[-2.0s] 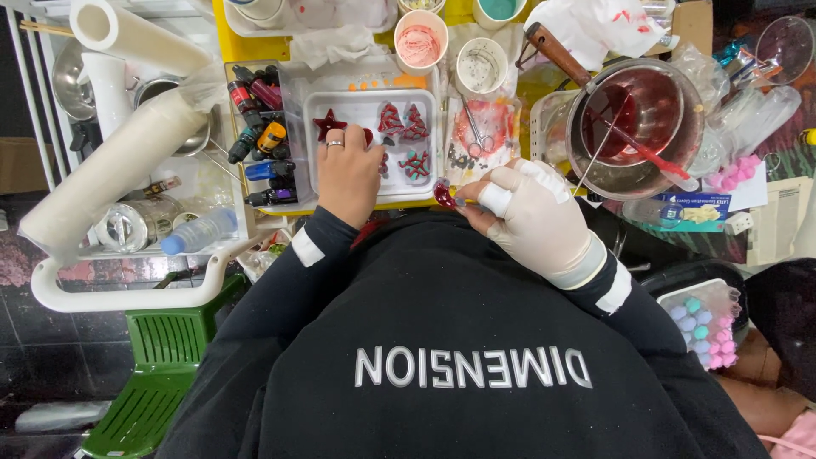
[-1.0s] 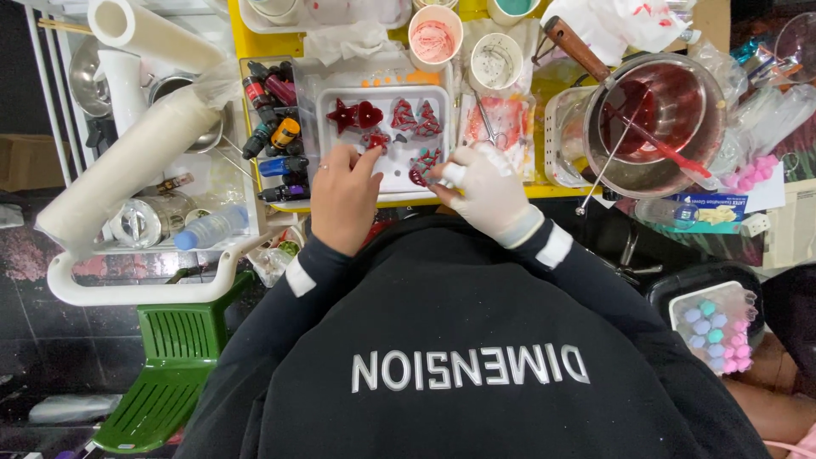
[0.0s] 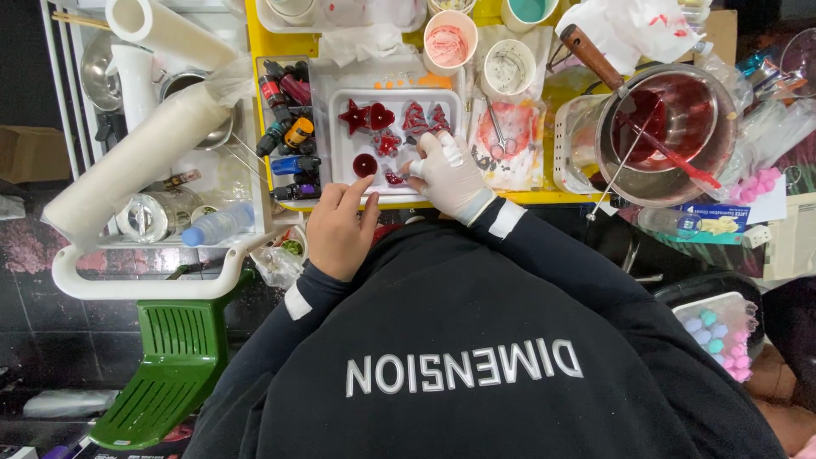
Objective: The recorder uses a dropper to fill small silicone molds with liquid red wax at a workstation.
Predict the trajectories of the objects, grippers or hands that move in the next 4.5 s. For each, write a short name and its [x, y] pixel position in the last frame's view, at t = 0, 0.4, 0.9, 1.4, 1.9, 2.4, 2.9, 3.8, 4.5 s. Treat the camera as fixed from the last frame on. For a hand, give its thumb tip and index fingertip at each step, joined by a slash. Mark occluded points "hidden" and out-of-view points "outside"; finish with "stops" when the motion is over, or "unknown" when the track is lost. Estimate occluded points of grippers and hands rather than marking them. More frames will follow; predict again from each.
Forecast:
red-stained plastic dropper: [677, 158] [677, 158] [677, 158] [677, 158] [704, 156] [736, 156] [720, 156] [736, 161] [722, 170]
thin metal stirring rod: [624, 161] [624, 161] [624, 161] [624, 161] [639, 157] [641, 133] [622, 122] stops
left hand: [375, 199]/[369, 177] [383, 196]/[379, 174] [448, 201]/[447, 189] [551, 190]/[551, 172] [607, 212]/[598, 180] [586, 161]/[589, 139] [570, 132]/[574, 110] [565, 128]/[556, 91] [558, 127]/[550, 98]
right hand: [410, 183]/[406, 171] [437, 195]/[421, 172] [669, 194]/[667, 196] [696, 212]/[764, 186] [728, 179]/[742, 168] [763, 165]/[778, 156] [745, 157]/[759, 161] [762, 154]/[774, 165] [740, 172]/[768, 179]

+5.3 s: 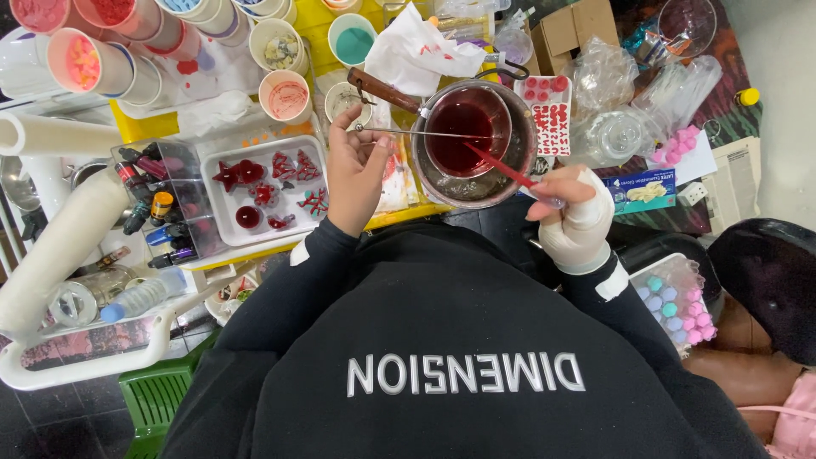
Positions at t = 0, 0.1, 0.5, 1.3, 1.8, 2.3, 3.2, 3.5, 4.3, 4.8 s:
red-stained plastic dropper: [510, 173] [509, 182] [484, 195] [462, 183] [461, 161] [467, 152] [463, 158] [461, 158] [462, 156] [460, 168]
left hand: [385, 142]/[360, 108] [380, 146]/[346, 113] [423, 211]/[430, 222] [447, 205]/[452, 227] [435, 219]/[451, 225] [422, 209]/[446, 223] [434, 211]/[431, 246] [435, 216]/[440, 245] [433, 215]/[432, 251] [436, 223]/[438, 253]
right hand: [520, 202]/[545, 186] [510, 216]/[542, 196] [474, 243]/[496, 225] [454, 253]/[469, 224] [453, 215]/[438, 197] [438, 216]/[422, 218] [442, 200]/[424, 210] [443, 199]/[423, 205] [444, 201]/[428, 209] [450, 200]/[435, 210]

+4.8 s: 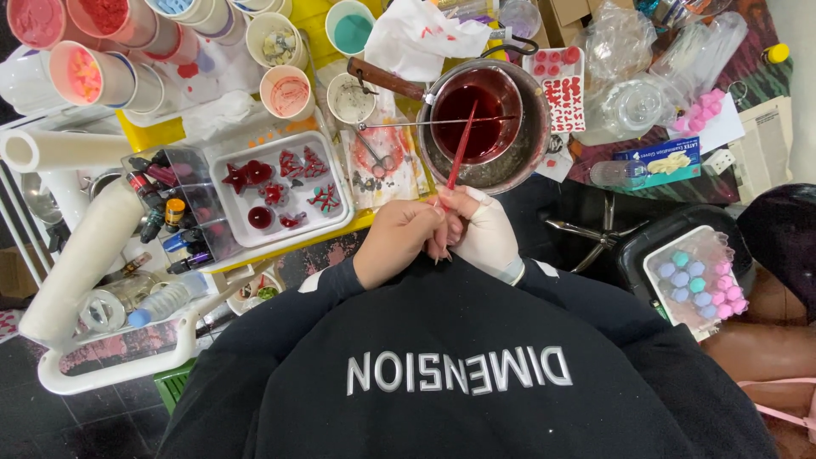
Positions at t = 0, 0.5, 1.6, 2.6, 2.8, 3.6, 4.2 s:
red-stained plastic dropper: [458, 156] [465, 160] [463, 162] [453, 181] [452, 184] [442, 168] [446, 162]
left hand: [436, 214]/[441, 243] [439, 204]/[440, 240] [444, 214]/[461, 232] [435, 237]/[414, 267] [435, 242]/[413, 270] [418, 213]/[408, 256] [418, 203]/[404, 244]
right hand: [450, 189]/[435, 200] [453, 187]/[434, 198] [454, 185]/[439, 195] [455, 175]/[443, 186] [457, 174]/[443, 184] [439, 203]/[422, 215] [435, 192]/[420, 202]

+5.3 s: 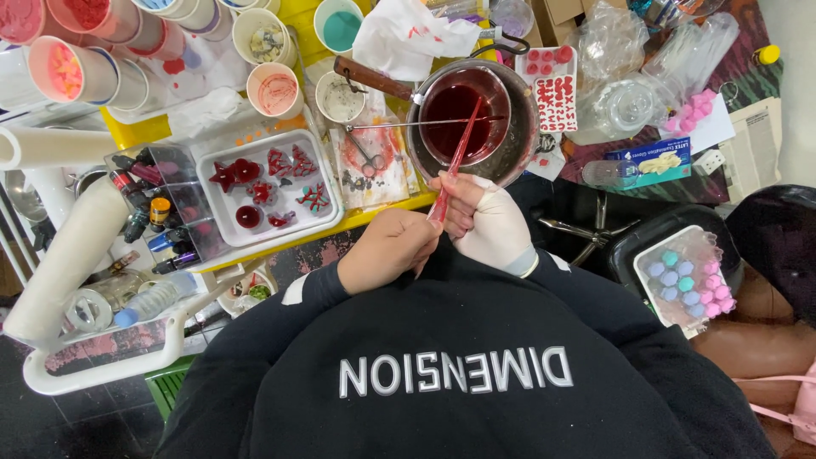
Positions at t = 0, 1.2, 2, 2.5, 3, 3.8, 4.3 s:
red-stained plastic dropper: [458, 159] [458, 170] [465, 160] [457, 139] [455, 145] [454, 154] [456, 162]
left hand: [435, 223]/[416, 255] [438, 238]/[413, 253] [440, 227]/[434, 233] [425, 214]/[429, 237] [428, 214]/[438, 236] [434, 221]/[434, 238] [437, 228]/[421, 245]
right hand: [451, 178]/[437, 184] [466, 157]/[448, 169] [465, 163]/[443, 176] [431, 200]/[408, 193] [432, 193]/[417, 199] [441, 184]/[426, 194] [448, 175]/[434, 185]

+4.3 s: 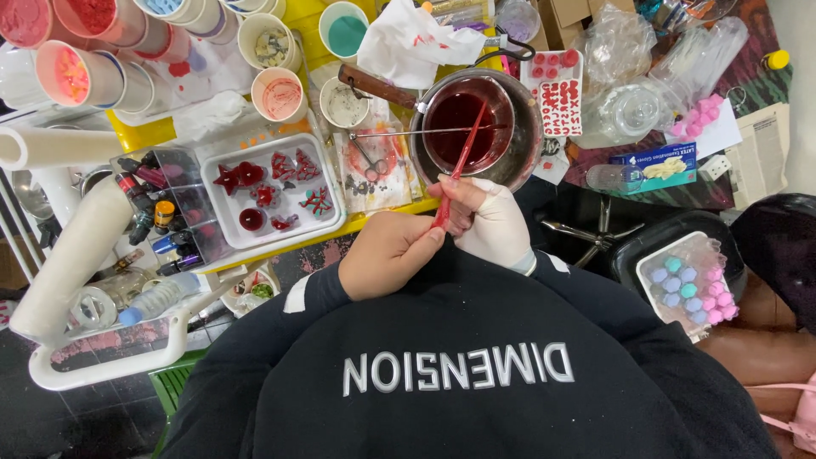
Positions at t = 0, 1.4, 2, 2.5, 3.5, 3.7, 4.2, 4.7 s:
red-stained plastic dropper: [460, 167] [455, 197] [456, 200] [446, 197] [434, 151] [442, 153] [450, 163] [448, 178]
left hand: [440, 234]/[424, 250] [439, 261]/[414, 270] [436, 269]/[415, 276] [420, 252]/[404, 269] [415, 216]/[416, 226] [418, 216]/[417, 232] [417, 219]/[408, 250] [418, 229]/[402, 261]
right hand: [452, 180]/[438, 190] [469, 159]/[453, 171] [477, 152]/[460, 165] [472, 140]/[452, 154] [416, 193]/[394, 194] [428, 185]/[404, 195] [440, 173]/[419, 183] [454, 166]/[433, 177]

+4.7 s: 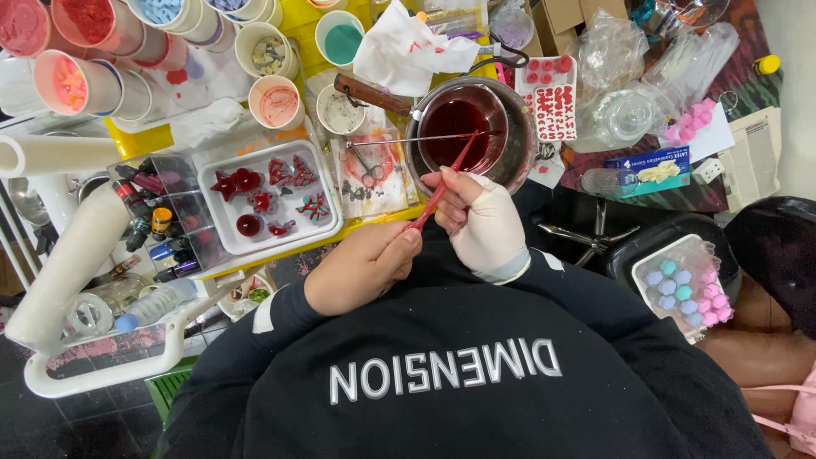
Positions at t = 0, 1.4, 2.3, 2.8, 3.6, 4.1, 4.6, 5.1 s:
red-stained plastic dropper: [445, 182] [442, 199] [439, 206] [432, 187] [433, 181] [432, 196] [425, 176] [434, 185]
left hand: [415, 233]/[399, 265] [413, 247]/[401, 275] [410, 251]/[398, 280] [388, 234]/[372, 270] [407, 225]/[393, 227] [406, 231]/[392, 233] [395, 224]/[386, 231] [403, 229]/[390, 233]
right hand: [451, 170]/[430, 181] [469, 157]/[449, 162] [474, 153]/[455, 157] [447, 162]/[420, 172] [442, 168]/[425, 180] [476, 145]/[455, 156] [445, 175]/[427, 159] [452, 166]/[442, 165]

